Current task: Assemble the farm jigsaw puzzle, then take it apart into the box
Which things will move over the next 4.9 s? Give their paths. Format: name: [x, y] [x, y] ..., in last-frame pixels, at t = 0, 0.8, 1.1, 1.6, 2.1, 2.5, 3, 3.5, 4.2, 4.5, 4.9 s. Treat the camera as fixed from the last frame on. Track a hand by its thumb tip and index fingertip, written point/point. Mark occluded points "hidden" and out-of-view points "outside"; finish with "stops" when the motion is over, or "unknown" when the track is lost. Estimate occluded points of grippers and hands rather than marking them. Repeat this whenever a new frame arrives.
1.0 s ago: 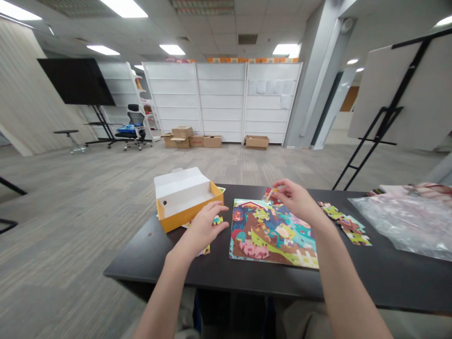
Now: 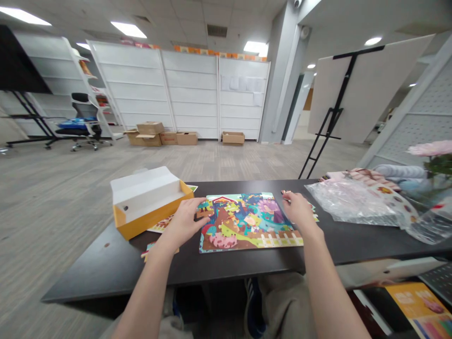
brown and teal puzzle piece: [205, 209] [231, 229] [230, 230] [231, 227] [231, 223] [232, 215] [243, 227] [241, 225] [245, 223] [248, 227] [245, 224]
yellow-green puzzle piece: [232, 208] [231, 210] [234, 207] [307, 214] [308, 219] [308, 219] [308, 219] [308, 219] hidden hidden hidden
puzzle piece with blond character: [253, 220] [253, 220] [253, 220] [253, 220] [253, 219] [256, 215] [317, 215] stops
left hand: [209, 216]/[207, 201] [235, 241]/[237, 221] [235, 242]/[236, 224] [234, 241]/[234, 225] [229, 231]/[233, 207] [233, 223]/[233, 204] [249, 236]/[246, 228] [243, 242]/[245, 222] [238, 242]/[241, 230] [228, 234]/[229, 227] [170, 229]/[172, 226]
right hand: [284, 202]/[281, 199] [236, 211]/[237, 212] [236, 210]/[237, 204] [314, 210]/[310, 208] [250, 222]/[255, 218] [260, 212]/[258, 207] [326, 216]/[319, 211] [318, 213]/[318, 213] [257, 214]/[255, 215] [244, 231]/[242, 231] [250, 212]/[248, 214]

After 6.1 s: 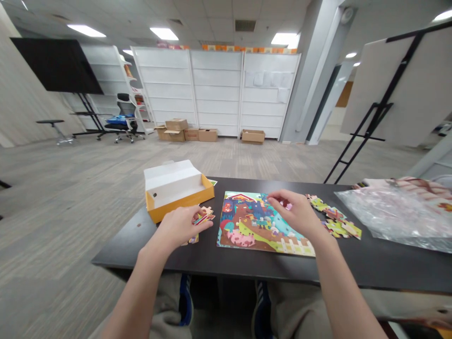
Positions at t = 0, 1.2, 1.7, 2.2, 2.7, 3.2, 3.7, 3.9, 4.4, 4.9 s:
red barn window puzzle piece: hidden hidden hidden hidden hidden [198, 215] [202, 215] [209, 209] [252, 204] [259, 201]
red and white striped puzzle piece: [200, 218] [205, 229] stops
dark red edge puzzle piece: hidden [171, 229] [172, 234] [163, 235] stops
left hand: [211, 222]/[201, 218] [179, 235]/[177, 225] [189, 234]/[187, 226] [207, 215]/[200, 212] [205, 212]/[198, 208] [188, 222]/[183, 218] [205, 216]/[199, 212] [211, 216]/[212, 203] [245, 213]/[251, 199] [258, 230]/[256, 222]
right hand: [270, 199]/[267, 202] [266, 200]/[265, 204] [267, 203]/[265, 207] [265, 203]/[264, 208] [267, 204]/[264, 208] [267, 203]/[265, 208] [266, 203]/[265, 208] [267, 203]/[265, 207] [257, 203]/[256, 199] [263, 199]/[265, 196]

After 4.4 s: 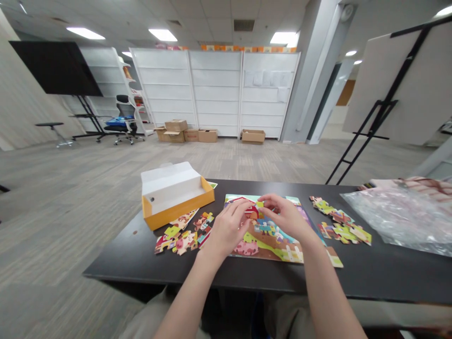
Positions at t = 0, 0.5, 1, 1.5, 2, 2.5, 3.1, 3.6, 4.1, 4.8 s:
red barn window puzzle piece: [254, 209] [262, 204] [264, 207] [264, 208] [267, 208] [264, 208] [263, 208] [259, 208] stops
left hand: [248, 218]/[254, 204] [261, 237]/[259, 228] stops
right hand: [260, 208]/[259, 203] [266, 203]/[267, 199] [269, 209]/[271, 208] [269, 209]/[271, 208] [271, 211]/[273, 210] [270, 209]/[271, 207] [267, 206]/[269, 205] [264, 207]/[266, 207] [260, 216]/[262, 208] [259, 214]/[260, 206]

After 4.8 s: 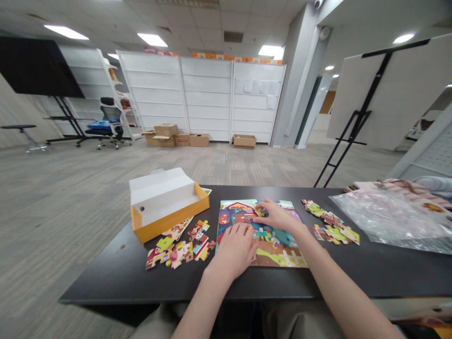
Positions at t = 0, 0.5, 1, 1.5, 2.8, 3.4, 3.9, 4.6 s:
right hand: [255, 219]/[256, 211] [255, 219]/[254, 209] [254, 216]/[252, 210] [254, 216]/[252, 206] [261, 216]/[256, 211] [261, 217]/[255, 211] [310, 201]/[308, 201] [342, 220]/[348, 217]

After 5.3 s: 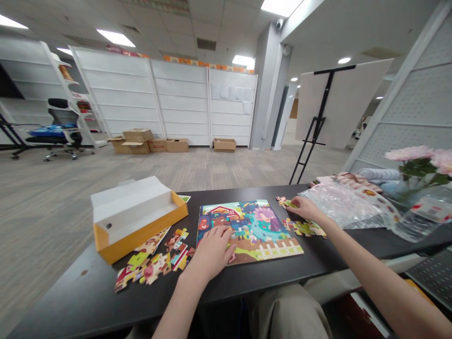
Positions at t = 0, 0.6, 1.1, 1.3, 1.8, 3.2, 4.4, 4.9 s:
mint green puzzle piece: hidden [292, 224] [292, 224] [292, 224] [288, 221] [249, 212] [250, 200] [251, 207]
lime green patterned puzzle piece: [290, 204] [302, 210] [301, 217] [301, 217] hidden hidden hidden hidden
left hand: [233, 244]/[234, 233] [233, 244]/[234, 234] [234, 244]/[235, 234] [234, 244]/[235, 234] [234, 245]/[235, 234] [238, 232]/[236, 217] stops
right hand: [287, 207]/[291, 205] [299, 215]/[299, 210] [281, 200]/[285, 200] [279, 202]/[283, 200] [291, 228]/[285, 217] [250, 208]/[251, 207] [253, 201]/[251, 196] [251, 199]/[250, 203]

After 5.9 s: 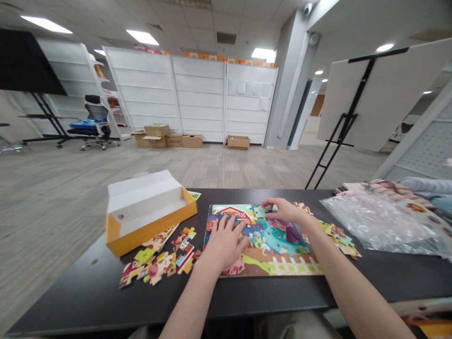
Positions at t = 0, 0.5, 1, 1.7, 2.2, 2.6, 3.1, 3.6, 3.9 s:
left hand: [249, 238]/[247, 221] [248, 238]/[248, 221] [248, 238]/[248, 222] [248, 238]/[247, 222] [277, 277]/[275, 256] [274, 279]/[275, 265] [273, 275]/[272, 265] [273, 276]/[271, 266] [269, 275]/[267, 265]
right hand: [267, 215]/[261, 208] [271, 209]/[267, 208] [272, 211]/[268, 208] [277, 209]/[274, 205] [313, 274]/[305, 263] [312, 269]/[302, 260] [311, 271]/[303, 252] [315, 269]/[311, 262] [313, 269]/[311, 264]

